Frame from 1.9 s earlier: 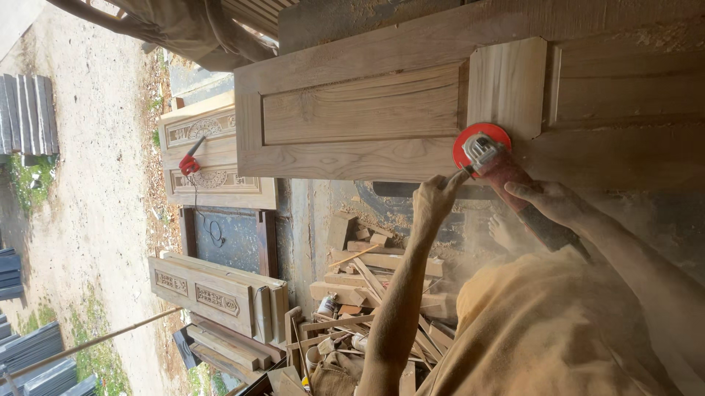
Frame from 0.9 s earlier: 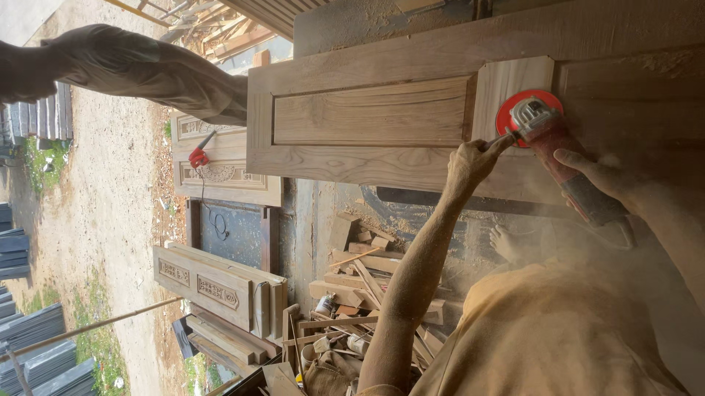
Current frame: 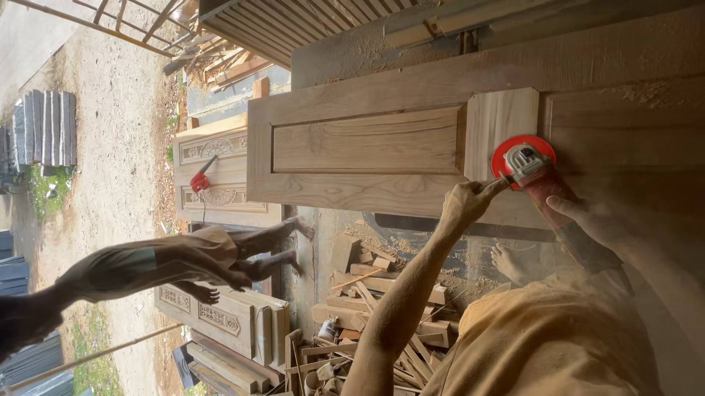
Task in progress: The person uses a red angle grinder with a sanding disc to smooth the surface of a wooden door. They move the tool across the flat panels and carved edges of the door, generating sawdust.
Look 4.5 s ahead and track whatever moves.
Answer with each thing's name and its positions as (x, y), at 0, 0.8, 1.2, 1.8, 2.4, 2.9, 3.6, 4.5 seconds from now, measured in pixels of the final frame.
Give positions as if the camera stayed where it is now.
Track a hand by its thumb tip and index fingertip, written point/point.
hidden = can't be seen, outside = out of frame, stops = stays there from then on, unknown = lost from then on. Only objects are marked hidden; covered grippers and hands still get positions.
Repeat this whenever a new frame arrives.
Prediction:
red angle grinder with sanding disc: (546, 189) (538, 150) (526, 227) (530, 125) (539, 150) (517, 124) (538, 136) (536, 165)
left hand: (504, 184)/(488, 198) (493, 147)/(478, 163) (483, 223)/(471, 236) (487, 119)/(469, 136) (496, 149)/(484, 159) (476, 126)/(466, 149) (494, 139)/(481, 166) (490, 163)/(477, 180)
right hand: (553, 200)/(556, 221) (540, 159)/(547, 180) (532, 240)/(539, 256) (532, 129)/(544, 153) (543, 153)/(552, 176) (525, 128)/(540, 155) (544, 139)/(552, 160) (539, 172)/(549, 192)

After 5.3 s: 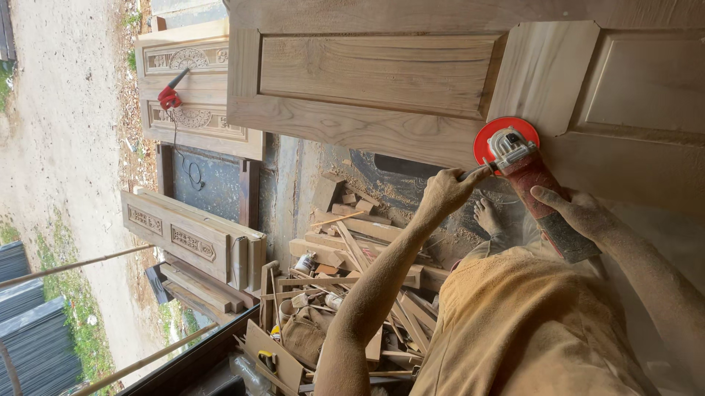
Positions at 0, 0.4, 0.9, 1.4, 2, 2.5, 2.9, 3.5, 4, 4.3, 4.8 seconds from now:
red angle grinder with sanding disc: (531, 179) (531, 201) (586, 92) outside (562, 90) (547, 126) (539, 143) (573, 53) (556, 111) (527, 152) (502, 163)
left hand: (488, 171)/(473, 187) (482, 201)/(470, 203) (546, 84)/(526, 77) outside (524, 76)/(507, 75) (508, 113)/(493, 109) (500, 133)/(485, 126) (533, 34)/(515, 35) (518, 96)/(505, 95) (492, 138)/(480, 133) (465, 151)/(452, 147)
right hand: (537, 189)/(538, 206) (534, 223)/(539, 219) (589, 110)/(586, 128) outside/(611, 21) (562, 103)/(563, 122) (545, 139)/(547, 154) (538, 158)/(539, 174) (572, 60)/(569, 89) (555, 125)/(553, 144) (524, 165)/(527, 178) (501, 176)/(505, 187)

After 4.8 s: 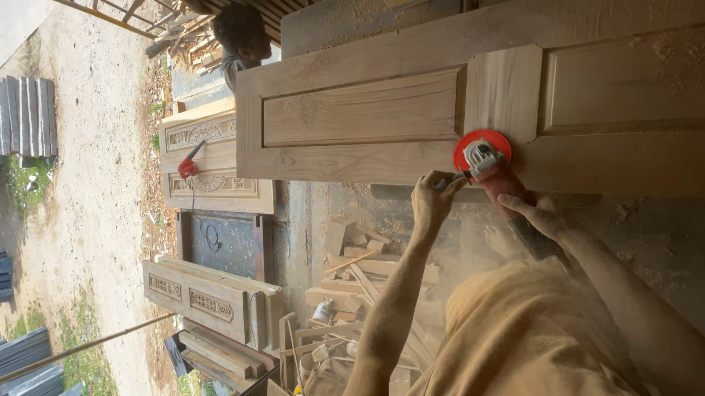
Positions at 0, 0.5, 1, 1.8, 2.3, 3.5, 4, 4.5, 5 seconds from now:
red angle grinder with sanding disc: (501, 185) (500, 180) (432, 194) (519, 187) (518, 178) (586, 180) (568, 183) (557, 189) (563, 79)
left hand: (464, 177)/(452, 175) (462, 176)/(450, 174) (399, 204)/(390, 199) (478, 183)/(463, 176) (478, 179)/(466, 176) (543, 168)/(523, 169) (524, 173)/(507, 175) (514, 181)/(497, 182) (522, 73)/(500, 85)
right hand: (502, 197)/(509, 207) (504, 193)/(510, 207) (436, 210)/(450, 198) (520, 201)/(532, 207) (520, 192)/(531, 199) (593, 191)/(592, 199) (574, 195)/(575, 209) (564, 204)/(571, 217) (567, 85)/(573, 108)

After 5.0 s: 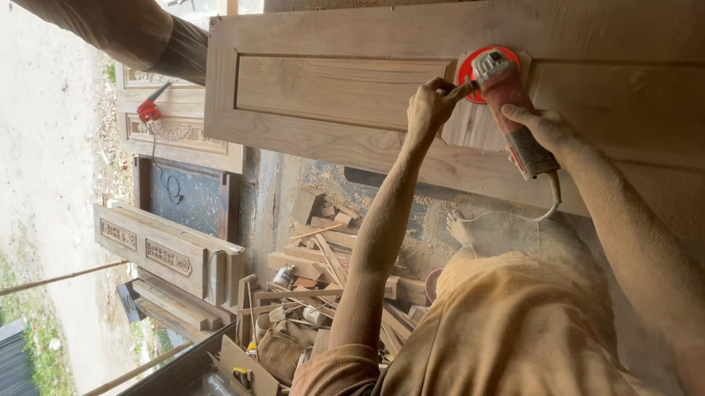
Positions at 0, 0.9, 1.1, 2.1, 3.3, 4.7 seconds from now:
red angle grinder with sanding disc: (507, 101) (485, 192) (480, 208) (464, 163) (502, 102) (405, 215)
left hand: (471, 88)/(454, 94) (450, 182)/(436, 182) (442, 199)/(431, 198) (429, 156)/(414, 160) (464, 87)/(448, 92) (369, 216)/(365, 210)
right hand: (506, 110)/(512, 130) (485, 208)/(493, 221) (481, 225)/(490, 236) (463, 178)/(470, 185) (494, 110)/(500, 130) (407, 239)/(420, 238)

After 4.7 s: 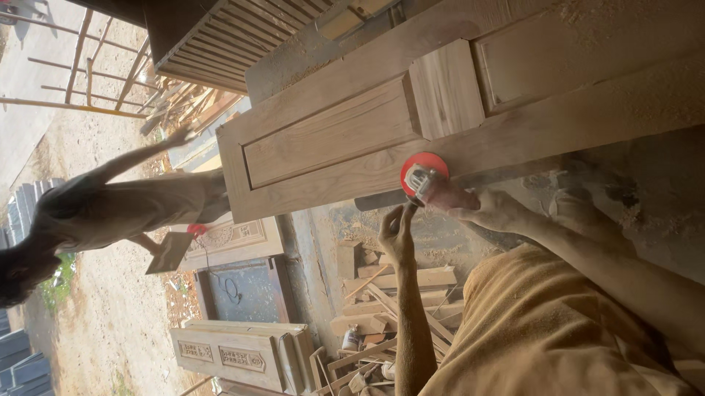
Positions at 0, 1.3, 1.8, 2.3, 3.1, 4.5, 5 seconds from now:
red angle grinder with sanding disc: (443, 195) outside (526, 180) outside outside outside (590, 156)
left hand: (408, 209)/(403, 206) (693, 168)/(661, 155) (484, 198)/(470, 199) outside (688, 148)/(660, 150) (703, 118)/(664, 124) (548, 169)/(525, 173)
right hand: (455, 216)/(468, 213) outside (533, 194)/(534, 171) outside outside outside (601, 171)/(608, 177)

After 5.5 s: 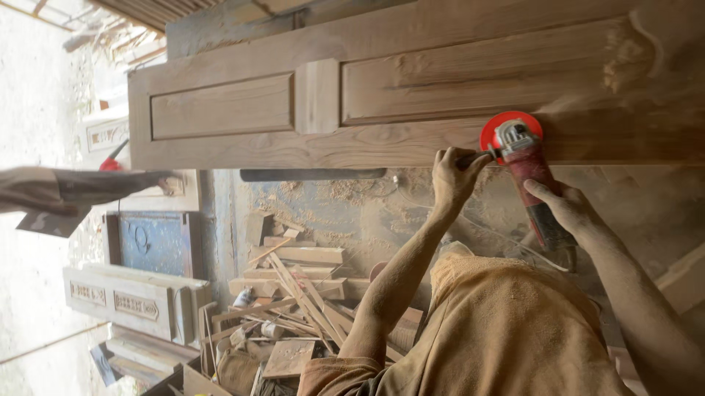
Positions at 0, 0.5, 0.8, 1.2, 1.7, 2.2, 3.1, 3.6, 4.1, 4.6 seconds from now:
red angle grinder with sanding disc: (530, 171) outside (651, 197) (467, 205) (392, 196) (601, 200) (453, 189) outside (617, 184) outside
left hand: (488, 160)/(471, 157) (677, 162)/(648, 157) (613, 183)/(588, 176) (432, 197)/(420, 195) (361, 201)/(353, 201) (554, 190)/(536, 186) (423, 187)/(410, 187) (677, 186)/(653, 179) (584, 173)/(567, 175) (695, 170)/(667, 163)
right hand: (529, 184)/(530, 199) outside (653, 215)/(637, 227) (467, 219)/(467, 227) (397, 212)/(409, 215) (606, 216)/(601, 224) (457, 204)/(464, 209) outside/(704, 239) (621, 204)/(605, 213) outside

